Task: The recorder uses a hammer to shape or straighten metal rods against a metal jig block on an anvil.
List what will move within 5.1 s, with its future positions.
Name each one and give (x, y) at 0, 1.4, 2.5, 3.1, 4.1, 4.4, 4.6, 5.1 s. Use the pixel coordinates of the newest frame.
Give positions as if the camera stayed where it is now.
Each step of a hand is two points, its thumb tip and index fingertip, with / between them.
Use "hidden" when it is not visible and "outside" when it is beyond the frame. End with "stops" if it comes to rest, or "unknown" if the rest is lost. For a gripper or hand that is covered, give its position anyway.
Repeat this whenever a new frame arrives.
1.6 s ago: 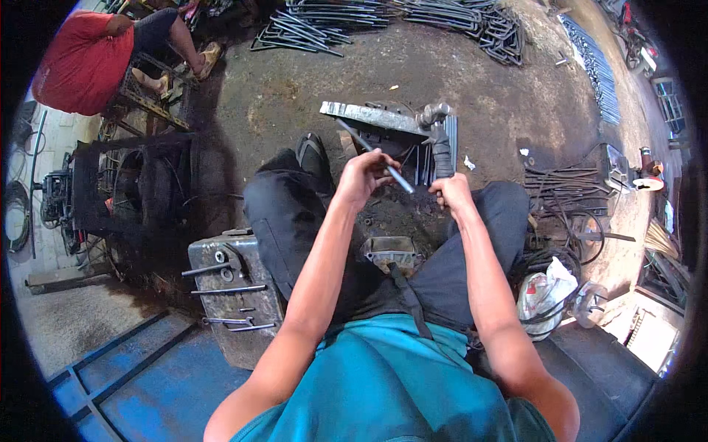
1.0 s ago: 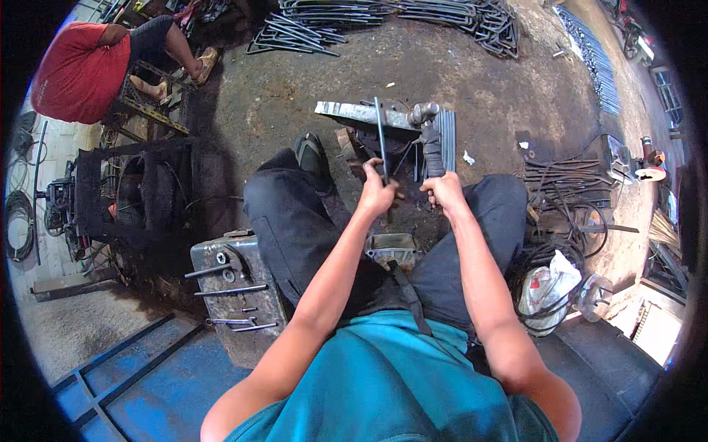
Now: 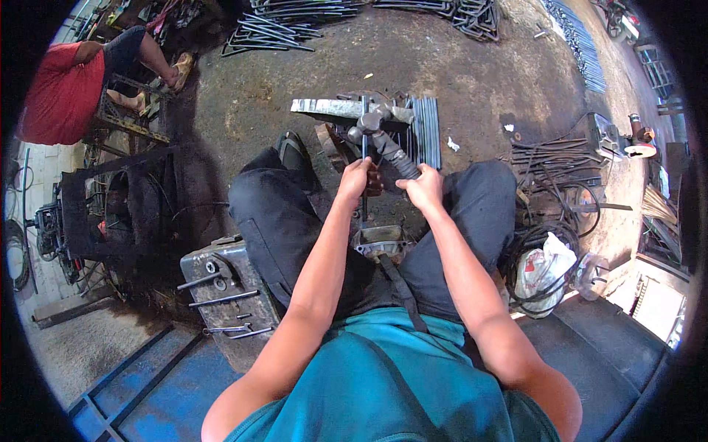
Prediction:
hammer with rubber-wrapped wooden handle: (395, 155) (395, 165) (403, 145) (413, 102) (405, 114) (422, 62) (400, 138) (420, 100)
ball-peen hammer head: (371, 122) (359, 126) (392, 106) (429, 45) (409, 71) outside (404, 95) (436, 29)
left hand: (369, 157)/(376, 168) (375, 157)/(378, 162) (364, 163)/(372, 183) (368, 165)/(368, 186) (375, 165)/(374, 186) (371, 161)/(372, 182) (373, 162)/(373, 183) (369, 164)/(370, 177)
right hand: (401, 184)/(413, 176) (422, 164)/(403, 167) (393, 175)/(403, 176) (392, 138)/(397, 141) (402, 142)/(406, 143) (391, 109)/(398, 106) (397, 164)/(400, 166) (403, 138)/(411, 137)

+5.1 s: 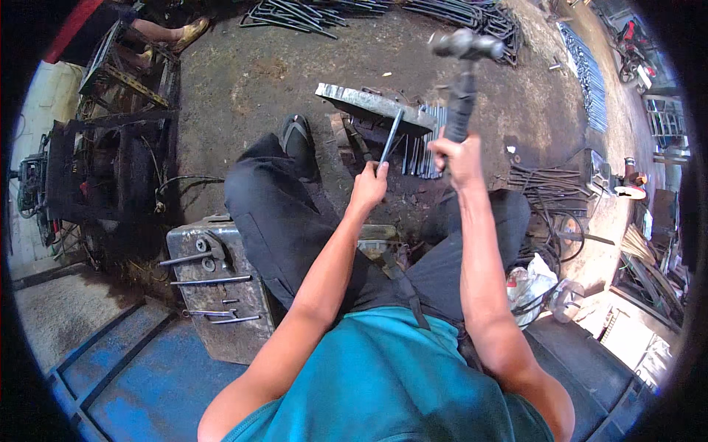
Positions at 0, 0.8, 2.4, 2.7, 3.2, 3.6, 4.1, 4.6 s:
straight steel rod: (382, 164) (366, 163) (427, 176) (439, 164) (462, 150) (467, 143) stops
hammer with rubber-wrapped wooden handle: (460, 113) (463, 128) (467, 176) (488, 168) (489, 162) (496, 155) (480, 141) (521, 134)
ball-peen hammer head: (467, 45) (423, 98) (467, 79) (467, 79) (467, 79) (467, 79) (457, 71) (478, 117)
left hand: (386, 162)/(383, 175) (369, 162)/(366, 175) (424, 176)/(410, 181) (435, 162)/(424, 162) (457, 157)/(447, 155) (462, 109)/(452, 107) (459, 82)/(454, 80) (478, 123)/(479, 123)
right hand: (436, 145)/(444, 145) (431, 151)/(439, 151) (463, 196)/(481, 191) (472, 172)/(489, 172) (474, 164)/(481, 169) (481, 154)/(488, 157) (471, 144)/(476, 147) (509, 145)/(516, 149)

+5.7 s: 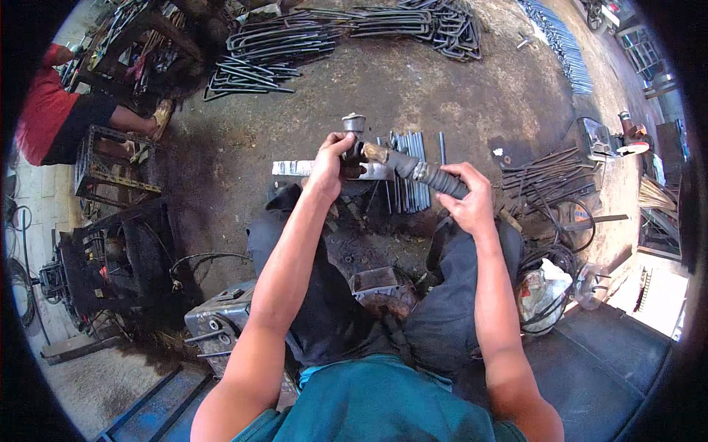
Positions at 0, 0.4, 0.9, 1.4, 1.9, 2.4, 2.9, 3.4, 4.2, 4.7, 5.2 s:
hammer with rubber-wrapped wooden handle: (426, 175) (429, 176) (428, 175) (432, 170) (422, 173) (411, 170) (405, 172) (400, 176) (388, 165) (393, 160) (461, 154)
ball-peen hammer head: (353, 138) (361, 137) (359, 142) (338, 142) (336, 137) (351, 134) (347, 133) (345, 124) (354, 110) (363, 101) (452, 94)
left hand: (351, 134)/(353, 139) (359, 135)/(358, 141) (354, 140)/(356, 141) (334, 128)/(338, 126) (324, 124)/(330, 128) (341, 120)/(347, 126) (353, 121)/(351, 123) (338, 115)/(346, 115) (344, 103)/(352, 97) (368, 112)/(357, 93) (475, 123)/(471, 104)
right hand: (442, 198)/(446, 172) (445, 199)/(448, 176) (448, 198)/(447, 176) (451, 199)/(454, 177) (439, 200)/(441, 180) (425, 194)/(428, 179) (416, 196)/(426, 169) (401, 199)/(421, 175) (390, 194)/(399, 191) (395, 190)/(403, 187) (476, 187)/(481, 185)

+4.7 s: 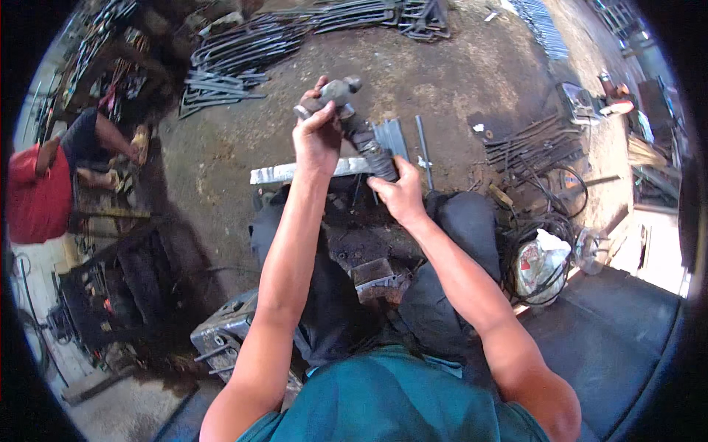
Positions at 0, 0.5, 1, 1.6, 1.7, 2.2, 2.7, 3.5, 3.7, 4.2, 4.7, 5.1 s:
hammer with rubber-wrapped wooden handle: (372, 150) (445, 136) (465, 164) (472, 169) (477, 163) stops
ball-peen hammer head: (332, 96) (425, 76) (470, 139) (472, 142) stops
ball-peen hammer with steel handle: (492, 14) (492, 14) (492, 14) (492, 14) (492, 14) (492, 14) (492, 14) (499, 19) (513, 15) (588, 12) (553, 40) (553, 64)
left hand: (332, 108)/(319, 90) (447, 101)/(441, 83) (447, 152)/(450, 156) (481, 136)/(472, 150) (493, 128)/(485, 140) (500, 51)/(499, 62) (479, 15)/(480, 22) (464, 18)/(465, 24) (474, 14)/(474, 21) outside/(501, 4) (440, 40)/(447, 52) (435, 75)/(442, 86)
right hand: (373, 182)/(382, 177) (457, 166)/(462, 164) (469, 168)/(472, 174) (495, 167)/(494, 174) (507, 155)/(499, 164) (539, 81)/(532, 89) (491, 24)/(495, 27) (497, 31)/(498, 32) (512, 33)/(513, 36) (576, 17)/(575, 21) (524, 52)/(534, 61) (527, 77)/(527, 73)

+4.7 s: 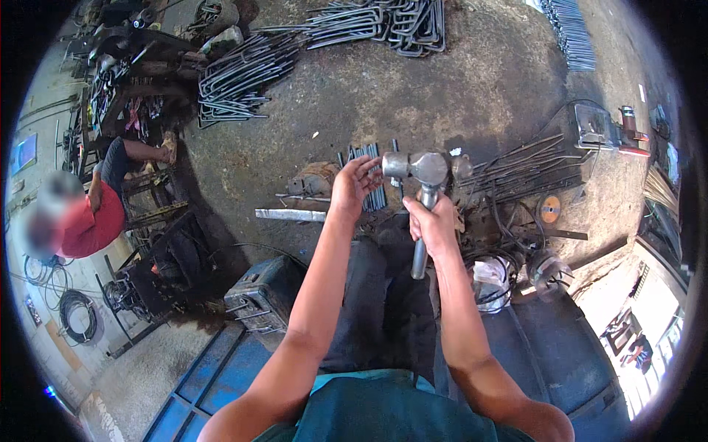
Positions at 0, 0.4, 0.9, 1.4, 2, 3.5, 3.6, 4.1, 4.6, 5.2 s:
straight steel rod: (396, 166) (396, 166) (396, 166) (396, 166) (396, 166) (380, 189) (370, 191) (317, 222) (313, 223) (321, 225)
ball-peen hammer with steel handle: (426, 204) (410, 230) (356, 240) (355, 219) (374, 236) (399, 221) (399, 216) (367, 219) (343, 224) (332, 220)
left hand: (357, 158)/(371, 155) (355, 181)/(367, 180) (310, 197)/(319, 191) (315, 192)/(319, 187) (355, 202)/(360, 199) (379, 192)/(382, 195) (368, 200)/(372, 199) (315, 233)/(319, 233) stops
right hand: (405, 199)/(415, 205) (398, 222)/(405, 214) (355, 228)/(361, 229) (350, 212)/(357, 213) (373, 221)/(378, 225) (403, 206)/(408, 210) (403, 200)/(409, 205) (359, 204)/(366, 206) (335, 221)/(342, 212) (324, 221)/(332, 216)

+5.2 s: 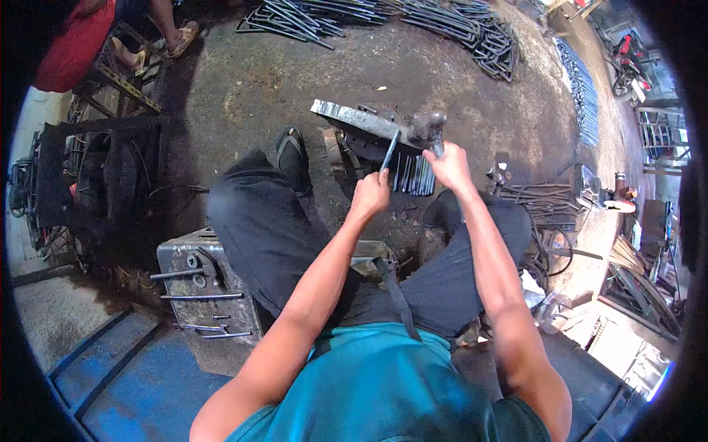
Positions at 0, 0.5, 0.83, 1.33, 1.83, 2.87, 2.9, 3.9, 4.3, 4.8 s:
ball-peen hammer with steel handle: (440, 155) (433, 144) (452, 135) (437, 148) (453, 121) (440, 139) (441, 137) (499, 102) (442, 148) (428, 175)
right hand: (427, 152)/(434, 153) (427, 138)/(434, 134) (442, 136)/(449, 128) (438, 151)/(439, 137) (439, 112)/(444, 99) (443, 145)/(442, 129) (445, 143)/(444, 128) (468, 83)/(478, 90) (442, 157)/(445, 146) (418, 164)/(422, 176)

